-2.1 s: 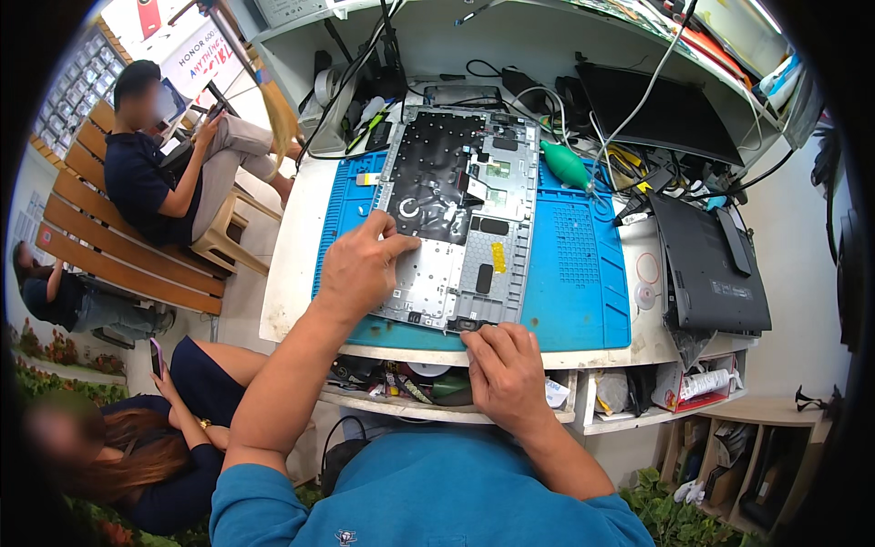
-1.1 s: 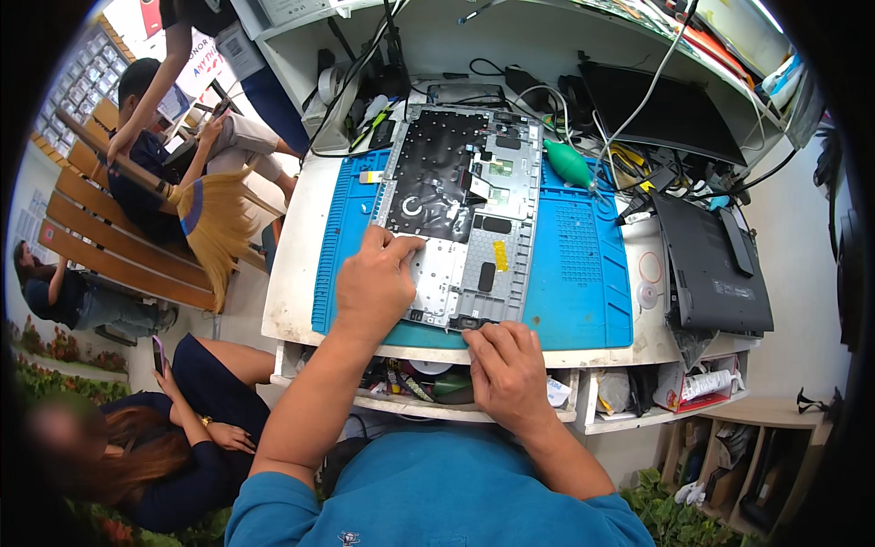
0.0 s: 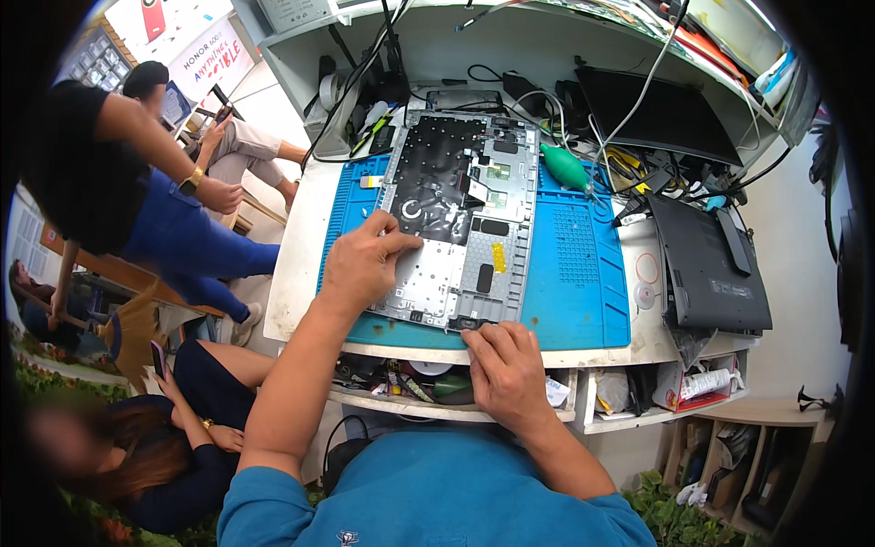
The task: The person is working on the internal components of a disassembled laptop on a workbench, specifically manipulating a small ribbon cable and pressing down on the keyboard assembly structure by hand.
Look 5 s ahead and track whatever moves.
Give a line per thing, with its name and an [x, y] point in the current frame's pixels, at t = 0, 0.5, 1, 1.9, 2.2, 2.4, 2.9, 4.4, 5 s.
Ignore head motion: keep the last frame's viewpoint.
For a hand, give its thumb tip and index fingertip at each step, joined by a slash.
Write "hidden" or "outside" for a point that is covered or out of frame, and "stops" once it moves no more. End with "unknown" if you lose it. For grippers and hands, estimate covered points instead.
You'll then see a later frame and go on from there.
left hand: [403, 249]/[415, 244] [403, 248]/[415, 243] [398, 239]/[414, 236] [405, 249]/[414, 244] [404, 251]/[416, 245] [402, 251]/[416, 244] [405, 252]/[415, 245] [400, 228]/[414, 219] [421, 271]/[426, 248]

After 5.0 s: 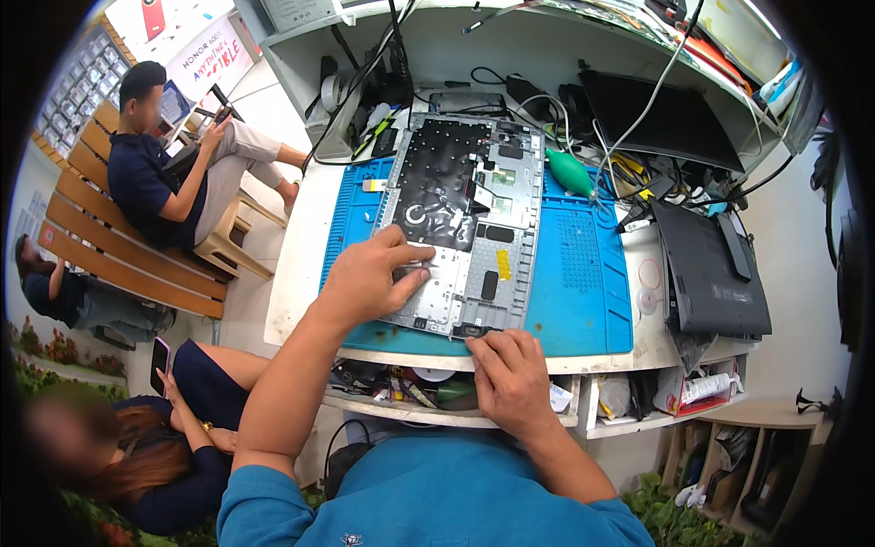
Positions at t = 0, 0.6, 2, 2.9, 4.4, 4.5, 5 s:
silver laptop keyboard top case: [461, 223] [459, 224] [461, 225] [458, 225] [448, 226] [440, 247] [441, 320]
thin metal hand tool: [410, 267] [359, 245] hidden hidden [345, 245] [327, 252] [368, 228]
left hand: [423, 277]/[428, 254] [375, 250]/[378, 238] [379, 272]/[397, 260] [362, 311]/[380, 302] [355, 258]/[362, 247] [338, 264]/[347, 251] [353, 234]/[369, 227]
right hand: [482, 366]/[472, 340] [482, 363]/[474, 341] [483, 359]/[475, 342] [483, 358]/[477, 342] [533, 237]/[537, 215] [522, 267]/[526, 237] [442, 403]/[418, 404]

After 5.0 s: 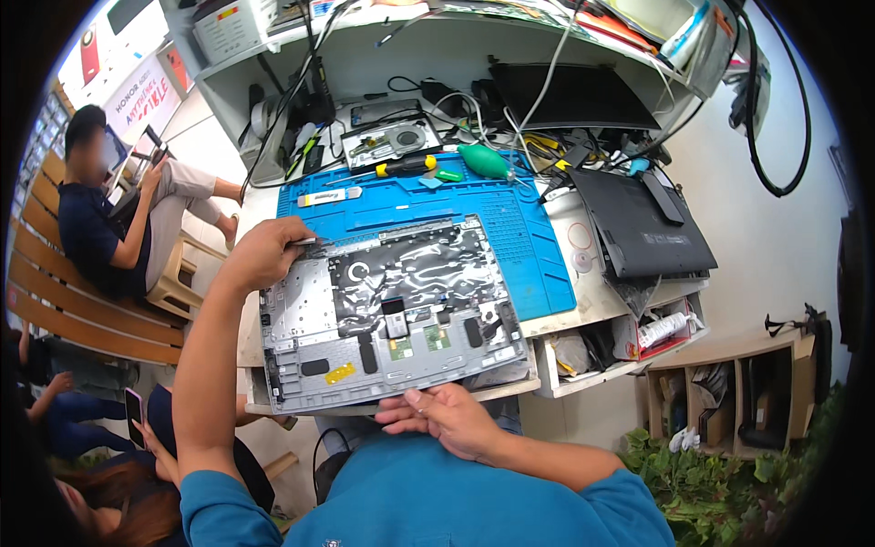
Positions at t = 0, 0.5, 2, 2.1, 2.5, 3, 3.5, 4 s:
left hand: [296, 250]/[310, 241] [325, 227]/[334, 215] [433, 241]/[443, 237] [432, 241]/[443, 237] stops
right hand: [406, 392]/[384, 399] [497, 289]/[488, 277] [478, 240]/[479, 228] stops

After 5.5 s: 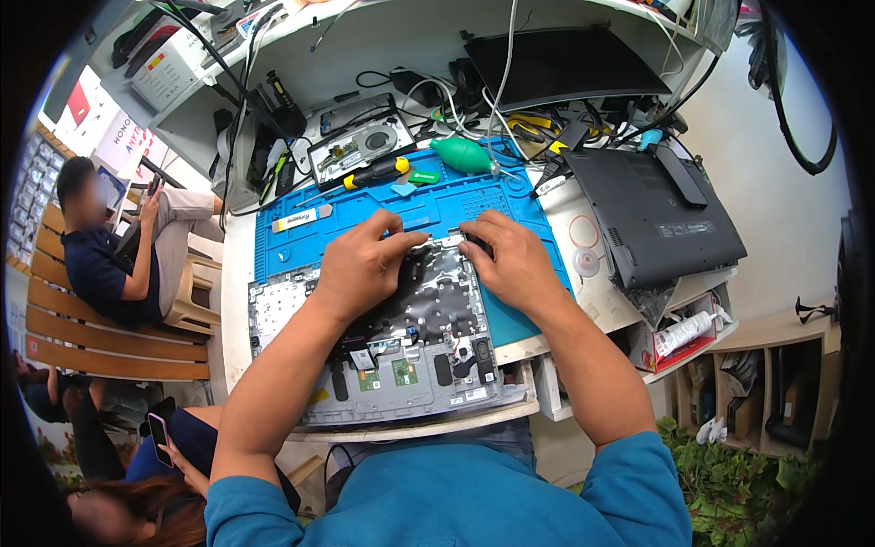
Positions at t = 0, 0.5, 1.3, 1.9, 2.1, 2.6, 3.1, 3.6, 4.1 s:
left hand: [399, 252]/[424, 240] [405, 255]/[423, 247] [402, 256]/[427, 247] [414, 259]/[432, 247] [426, 265]/[444, 257] [427, 268]/[446, 259] [419, 257]/[445, 253] [417, 258]/[444, 254] [423, 263]/[442, 257]

